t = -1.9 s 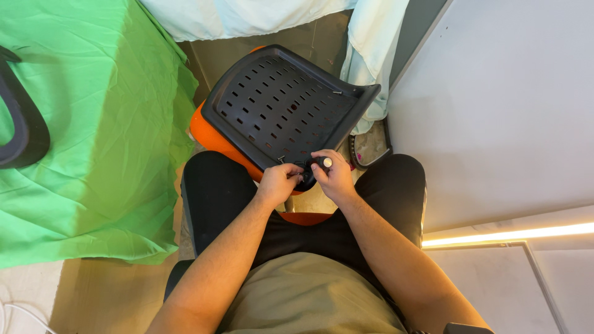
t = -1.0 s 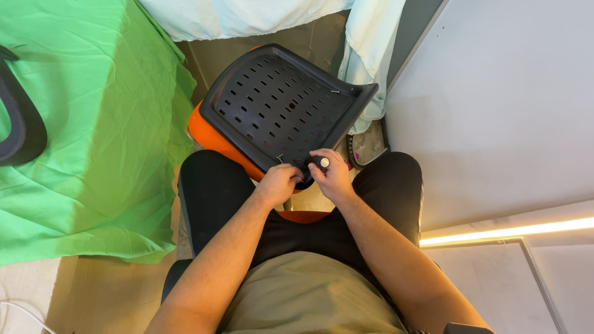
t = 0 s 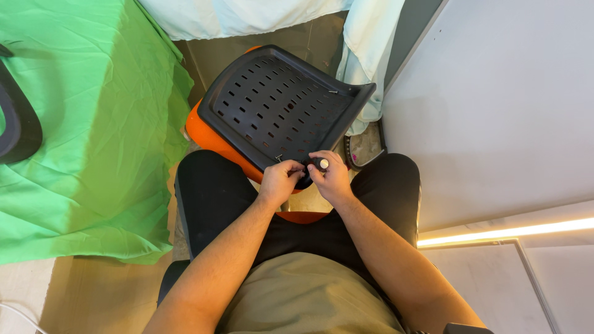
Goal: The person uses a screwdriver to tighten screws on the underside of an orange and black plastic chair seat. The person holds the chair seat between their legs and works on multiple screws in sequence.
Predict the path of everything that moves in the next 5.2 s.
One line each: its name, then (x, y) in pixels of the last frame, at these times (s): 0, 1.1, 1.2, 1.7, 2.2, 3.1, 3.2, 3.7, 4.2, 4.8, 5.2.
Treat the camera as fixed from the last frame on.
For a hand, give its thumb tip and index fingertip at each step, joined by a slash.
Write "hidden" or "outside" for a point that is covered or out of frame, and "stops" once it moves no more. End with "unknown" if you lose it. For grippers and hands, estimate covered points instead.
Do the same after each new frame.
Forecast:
screwdriver with dark red handle: (318, 165) (325, 151) (330, 147) (326, 150) (325, 136) (307, 140) (304, 139) (304, 140) (304, 140) (306, 140) (306, 144)
right hand: (310, 167)/(312, 156) (317, 153)/(320, 144) (321, 149)/(325, 139) (317, 152)/(319, 148) (321, 134)/(335, 109) (312, 141)/(303, 113) (307, 140)/(299, 109) (305, 144)/(299, 112) (304, 141)/(301, 116) (305, 139)/(300, 114) (313, 139)/(301, 115)

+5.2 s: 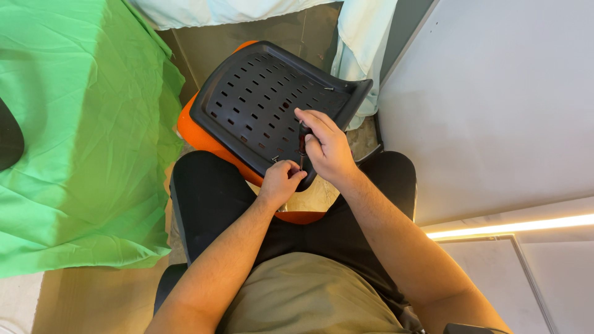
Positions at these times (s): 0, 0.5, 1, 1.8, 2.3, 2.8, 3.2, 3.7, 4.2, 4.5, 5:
right hand: (310, 136)/(298, 111) (300, 144)/(287, 118) (297, 143)/(294, 119) (295, 144)/(291, 121) (301, 138)/(292, 112) (297, 140)/(290, 118) (298, 139)/(293, 119) (309, 133)/(298, 115) (304, 137)/(301, 116) (304, 136)/(298, 117) (301, 140)/(297, 121)

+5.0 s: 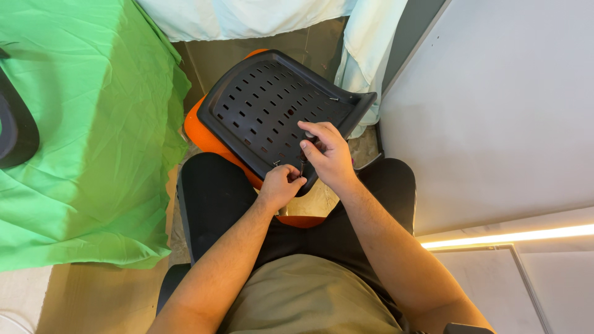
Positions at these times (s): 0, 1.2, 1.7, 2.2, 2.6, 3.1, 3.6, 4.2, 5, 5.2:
left hand: (302, 182)/(296, 177) (314, 171)/(305, 155) (312, 159)/(312, 151) (311, 158)/(311, 149) (311, 160)/(312, 148) (306, 156)/(312, 149) (305, 177)/(299, 175) stops
right hand: (304, 145)/(301, 126) (314, 140)/(305, 124) (316, 139)/(311, 131) (311, 142)/(308, 131) (319, 138)/(307, 130) (315, 147)/(309, 125) (311, 144)/(308, 121) (318, 142)/(306, 122) (309, 146)/(306, 124) (317, 141)/(304, 124)

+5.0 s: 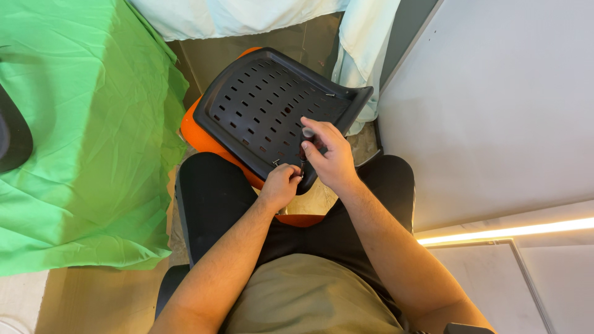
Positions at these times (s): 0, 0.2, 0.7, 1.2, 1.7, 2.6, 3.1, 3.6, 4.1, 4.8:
right hand: (307, 145)/(304, 123) (316, 140)/(302, 123) (309, 143)/(307, 123) (317, 140)/(306, 122) (307, 142)/(304, 124) (313, 143)/(305, 121) (310, 146)/(308, 123) (312, 141)/(309, 122) (319, 139)/(308, 120) (315, 143)/(307, 122)

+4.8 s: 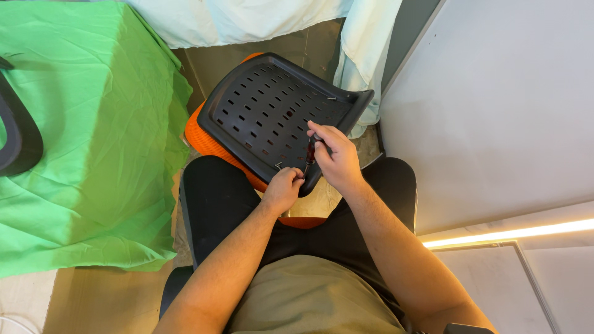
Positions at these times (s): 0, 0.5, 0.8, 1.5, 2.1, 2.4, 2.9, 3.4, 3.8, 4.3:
left hand: (304, 179)/(302, 176) (305, 180)/(305, 176) (318, 167)/(311, 154) (311, 161)/(315, 151) (315, 169)/(310, 155) stops
right hand: (317, 144)/(310, 124) (313, 150)/(310, 131) (313, 151)/(312, 127) (324, 143)/(310, 135) (319, 140)/(314, 135) (316, 143)/(316, 134) (316, 146)/(318, 136) (320, 143)/(315, 137) stops

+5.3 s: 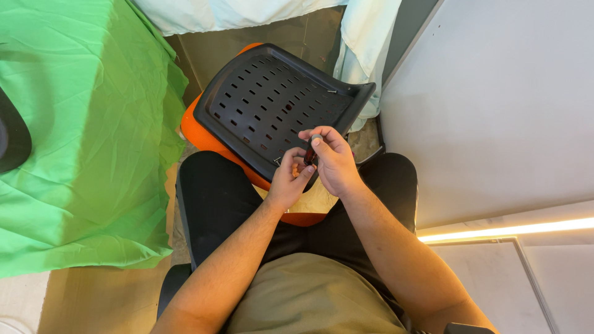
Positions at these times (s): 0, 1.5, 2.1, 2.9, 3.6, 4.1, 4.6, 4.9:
left hand: (310, 168)/(305, 155) (302, 165)/(304, 162) (315, 188)/(303, 170) (313, 187)/(302, 166) (314, 182)/(302, 167) (310, 161)/(307, 145) (308, 159)/(313, 148) (305, 157)/(312, 149)
right hand: (317, 137)/(314, 133) (315, 140)/(314, 124) (312, 148)/(311, 128) (305, 153)/(302, 126) (301, 155)/(301, 127) (312, 140)/(308, 131) stops

